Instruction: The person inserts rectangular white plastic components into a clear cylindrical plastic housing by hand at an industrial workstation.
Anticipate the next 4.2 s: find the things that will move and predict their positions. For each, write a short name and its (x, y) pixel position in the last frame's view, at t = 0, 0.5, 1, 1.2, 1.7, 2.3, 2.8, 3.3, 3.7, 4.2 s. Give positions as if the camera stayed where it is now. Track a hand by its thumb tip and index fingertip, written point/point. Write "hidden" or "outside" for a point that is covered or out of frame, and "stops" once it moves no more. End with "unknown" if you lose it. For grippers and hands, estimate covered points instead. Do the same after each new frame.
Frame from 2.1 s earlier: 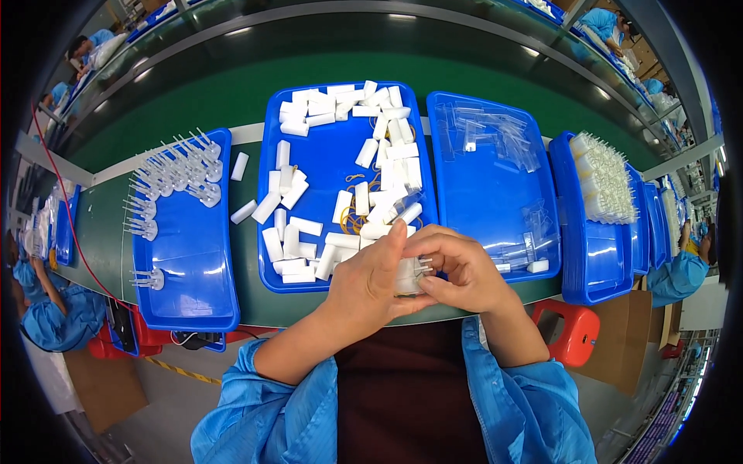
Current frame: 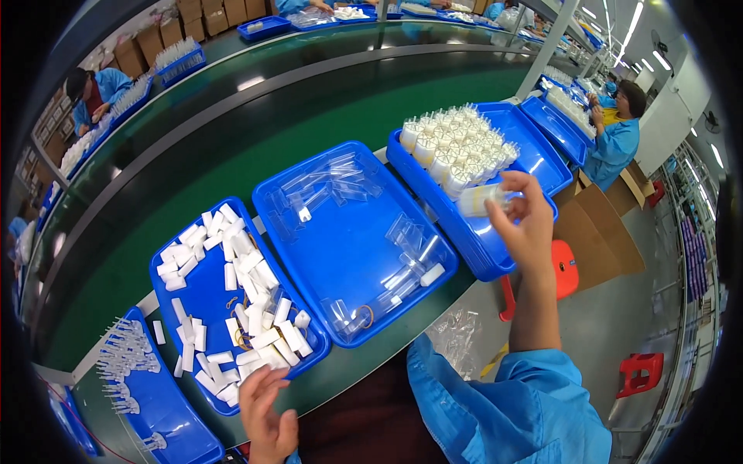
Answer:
assembled white and clear cylindrical unit: (479, 201) (488, 180) hidden hidden hidden hidden hidden hidden hidden hidden
round plastic base with prongs: (157, 442) (157, 442) (153, 441) (152, 434) (162, 425) (218, 412) (256, 403) (250, 394) (262, 401) (257, 402)
white plastic block: hidden hidden hidden hidden (208, 338) (237, 335) (278, 325) (272, 335) (291, 350) (279, 389)
left hand: (296, 412)/(269, 378) (195, 443)/(185, 429) (173, 443)/(161, 437) (169, 437)/(150, 430) (172, 426)/(165, 425) (242, 415)/(224, 405) (276, 407)/(263, 397) (267, 398)/(255, 387) (281, 403)/(270, 393) (275, 403)/(265, 392)
right hand: (485, 217)/(498, 188) (478, 189)/(490, 174) (448, 198)/(450, 166) (345, 272)/(322, 254) (217, 334)/(207, 334) (247, 333)/(235, 330) (291, 324)/(278, 323) (288, 343)/(277, 331) (289, 344)/(280, 332) (280, 381)/(268, 369)

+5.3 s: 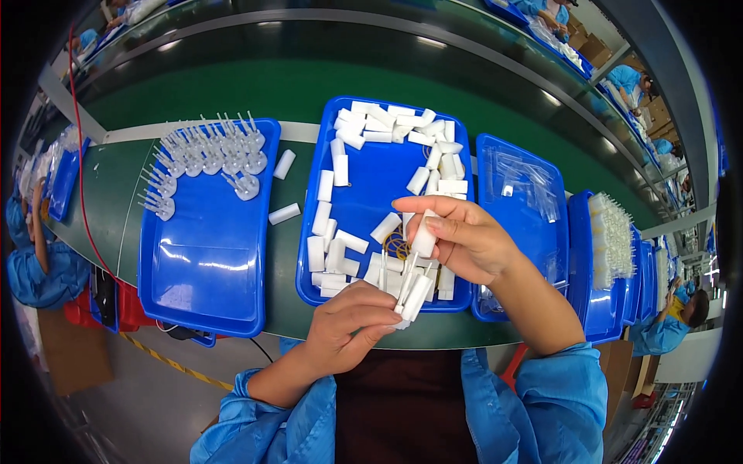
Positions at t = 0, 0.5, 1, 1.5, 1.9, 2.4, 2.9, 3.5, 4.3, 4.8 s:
round plastic base with prongs: (395, 318) (407, 321) (400, 320) (363, 308) (351, 307) (391, 311) (405, 319) (382, 316) (383, 318) (404, 320)
white plastic block: (416, 298) (428, 303) (422, 312) (383, 290) (375, 292) (413, 295) (425, 306) hidden hidden hidden
white plastic block: (425, 234) (441, 261) (428, 289) (374, 283) (365, 284) (406, 290) hidden hidden hidden hidden
white plastic block: (338, 148) (338, 148) (338, 148) (338, 148) (351, 152) (420, 231) (437, 273) (392, 290) (399, 296) (422, 300)
white plastic block: (341, 171) (341, 171) (341, 171) (341, 171) (341, 171) (341, 171) (341, 171) (341, 171) (401, 201) (432, 254)
left hand: (394, 327)/(398, 318) (404, 329)/(410, 321) (400, 329)/(406, 319) (366, 321)/(361, 302) (353, 319)/(346, 296) (393, 327)/(400, 312) (399, 330)/(413, 322) (385, 327)/(377, 303) (388, 327)/(389, 309) (405, 331)/(413, 318)
right hand: (427, 219)/(397, 205) (441, 261)/(423, 234) (435, 293)/(427, 274) (394, 243)/(372, 211) (364, 177)/(348, 172) (417, 228)/(390, 202) (437, 280)/(424, 260) (404, 300)/(386, 261) (400, 201)/(383, 183) (435, 250)/(408, 224)

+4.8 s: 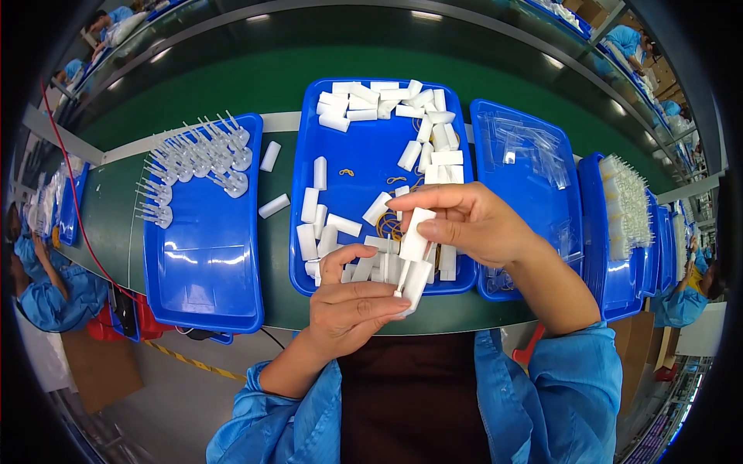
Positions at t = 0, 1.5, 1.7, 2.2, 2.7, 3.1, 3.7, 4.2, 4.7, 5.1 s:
round plastic base with prongs: (399, 306) (351, 305) (354, 312) (376, 317) (398, 321) (399, 323) (406, 327) (410, 328) (415, 326) (405, 331)
white plastic block: (416, 284) (358, 274) (363, 280) hidden hidden hidden hidden hidden hidden hidden
white plastic block: (417, 234) (340, 273) (347, 278) (381, 290) (408, 295) (410, 297) (420, 304) (429, 313) (432, 312) (433, 323)
white plastic block: (319, 173) (319, 173) (329, 177) (376, 191) (409, 225) (420, 229) (425, 260) (432, 274) (432, 289) (420, 313)
left hand: (402, 317)/(407, 303) (364, 316)/(341, 295) (364, 325)/(344, 302) (383, 331)/(374, 313) (401, 334)/(398, 317) (403, 338)/(400, 321) (406, 341)/(408, 325) (411, 345)/(415, 331) (412, 342)/(417, 329) (413, 346)/(397, 320)
right hand: (422, 229)/(392, 203) (341, 193)/(329, 171) (348, 180)/(328, 174) (390, 201)/(370, 192) (419, 240)/(400, 236) (426, 245)/(411, 237) (433, 251)/(420, 237) (438, 256)/(432, 244) (444, 272)/(442, 259) (433, 311)/(430, 298)

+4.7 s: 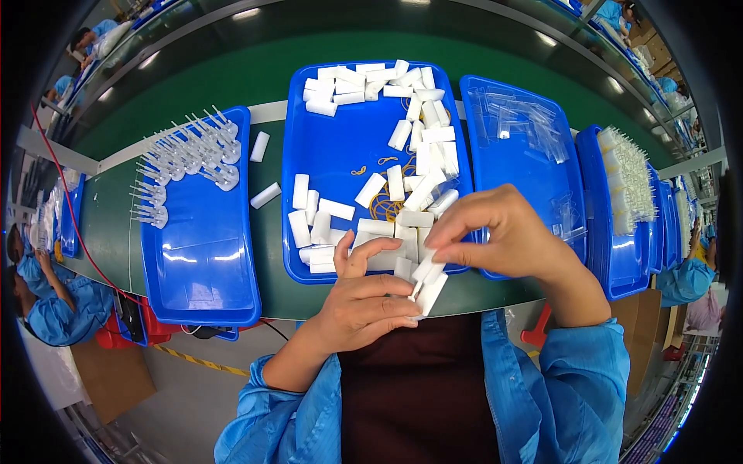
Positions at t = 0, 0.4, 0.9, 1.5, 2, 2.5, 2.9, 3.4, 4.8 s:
round plastic base with prongs: (414, 310) (404, 315) (413, 281) (406, 269) (390, 257) (383, 261) (384, 261) (377, 260) (372, 258)
white plastic block: (428, 269) (418, 296) (434, 281) hidden hidden hidden hidden hidden hidden
clear plastic piece: hidden hidden hidden (568, 210) (536, 205) (454, 207) (442, 227) (441, 223) (431, 227)
left hand: (412, 326)/(417, 312) (413, 330)/(394, 303) (435, 308)/(425, 263) (420, 275)/(416, 264) (417, 264)/(420, 237) (409, 264)/(408, 240) (411, 264)/(408, 240) (404, 263)/(403, 239) (405, 253)/(397, 236)
right hand: (440, 252)/(437, 238) (431, 293)/(427, 280) (437, 278)/(434, 260) (562, 211)/(577, 200) (527, 210)/(522, 196) (458, 219)/(460, 197) (443, 216)/(433, 206) (443, 222)/(438, 197) (436, 227)/(426, 194)

